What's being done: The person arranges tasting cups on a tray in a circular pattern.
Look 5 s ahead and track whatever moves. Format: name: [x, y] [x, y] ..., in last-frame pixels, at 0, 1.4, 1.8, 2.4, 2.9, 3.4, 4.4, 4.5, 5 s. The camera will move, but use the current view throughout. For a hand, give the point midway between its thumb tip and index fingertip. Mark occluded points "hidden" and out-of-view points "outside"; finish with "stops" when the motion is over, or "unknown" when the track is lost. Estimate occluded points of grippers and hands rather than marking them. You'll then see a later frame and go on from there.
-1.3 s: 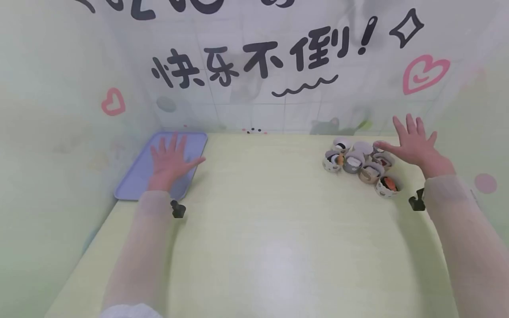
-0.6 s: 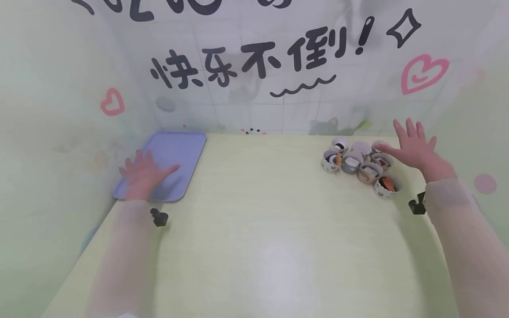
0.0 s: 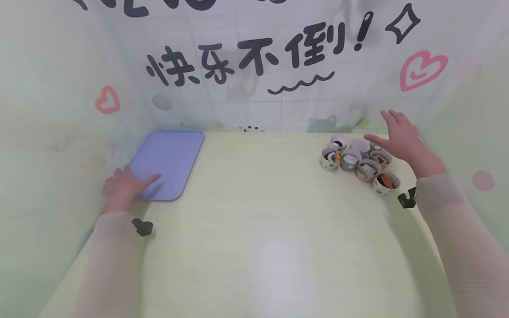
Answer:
lavender rectangular tray: [160, 164] [169, 166] [184, 170] [208, 167] [229, 166] [254, 168] [271, 170] stops
left hand: [137, 171] [124, 198] [129, 193] [155, 181] [175, 168] [201, 163] [217, 163] [218, 167] [225, 169]
right hand: [366, 122] [315, 124] [299, 137] [281, 152] [279, 160] [297, 167] [317, 171] [318, 172] [318, 180]

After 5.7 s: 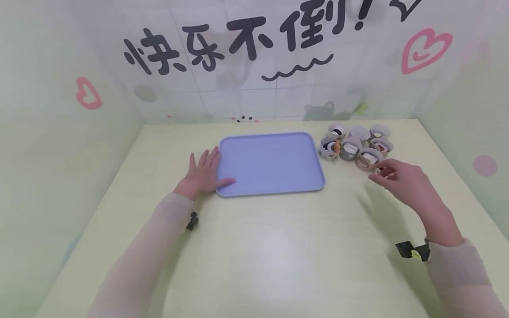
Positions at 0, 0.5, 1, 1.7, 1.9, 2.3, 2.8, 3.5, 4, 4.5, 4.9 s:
white patterned cup with orange and black sushi: [386, 171] [386, 171] [386, 171] [386, 171] [386, 171] [388, 173] [388, 173] [389, 173] [392, 168] [388, 162] [382, 158]
right hand: [363, 172] [381, 168] [397, 163] [394, 166] [389, 167] [383, 168] [383, 170] [385, 169] [388, 164] [384, 158] [378, 153]

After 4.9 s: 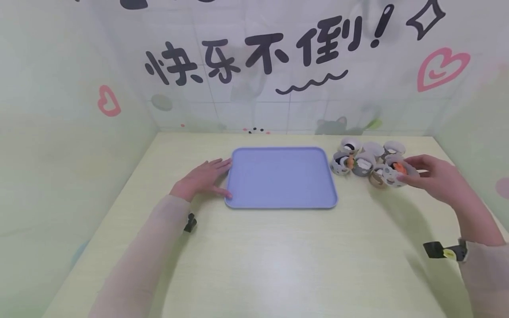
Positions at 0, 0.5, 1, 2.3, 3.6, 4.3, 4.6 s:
white patterned cup with orange and black sushi: [398, 173] [390, 171] [376, 165] [330, 158] [289, 154] [280, 153] [280, 153]
right hand: [394, 169] [386, 166] [370, 161] [321, 156] [283, 153] [274, 150] [273, 151]

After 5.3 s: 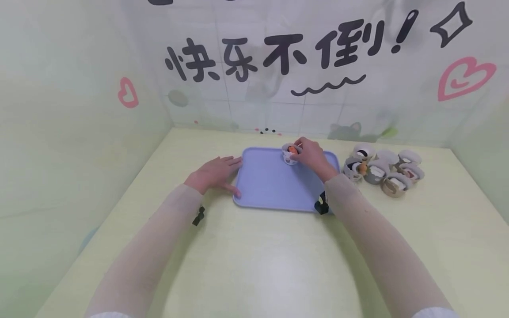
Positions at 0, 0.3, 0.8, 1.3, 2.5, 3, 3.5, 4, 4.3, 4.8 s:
right hand: [286, 152] [286, 150] [295, 146] [315, 148] [386, 162] [402, 172] [401, 179] [393, 179] stops

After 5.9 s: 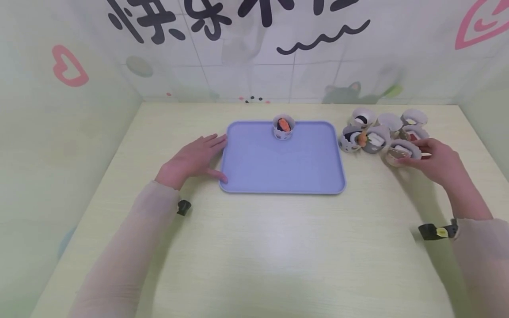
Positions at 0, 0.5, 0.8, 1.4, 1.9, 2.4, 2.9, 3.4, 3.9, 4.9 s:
brown cup with white sushi: [402, 153] [408, 153] [411, 155] [412, 160] [413, 163] [411, 163] [405, 158] [394, 156] [380, 152] [338, 145]
right hand: [398, 152] [402, 153] [404, 155] [407, 160] [408, 163] [405, 162] [399, 157] [388, 154] [373, 151] [330, 145]

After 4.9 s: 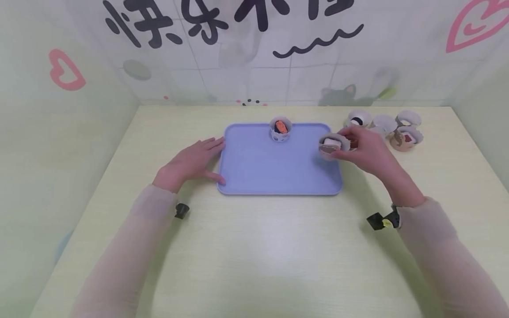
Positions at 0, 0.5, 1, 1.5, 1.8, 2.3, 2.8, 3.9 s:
brown cup with white sushi: [334, 147] [320, 142] [313, 138] [309, 138] [306, 139] [302, 139] stops
right hand: [327, 146] [314, 140] [307, 137] [303, 137] [301, 137] [297, 137] [298, 136] [335, 134]

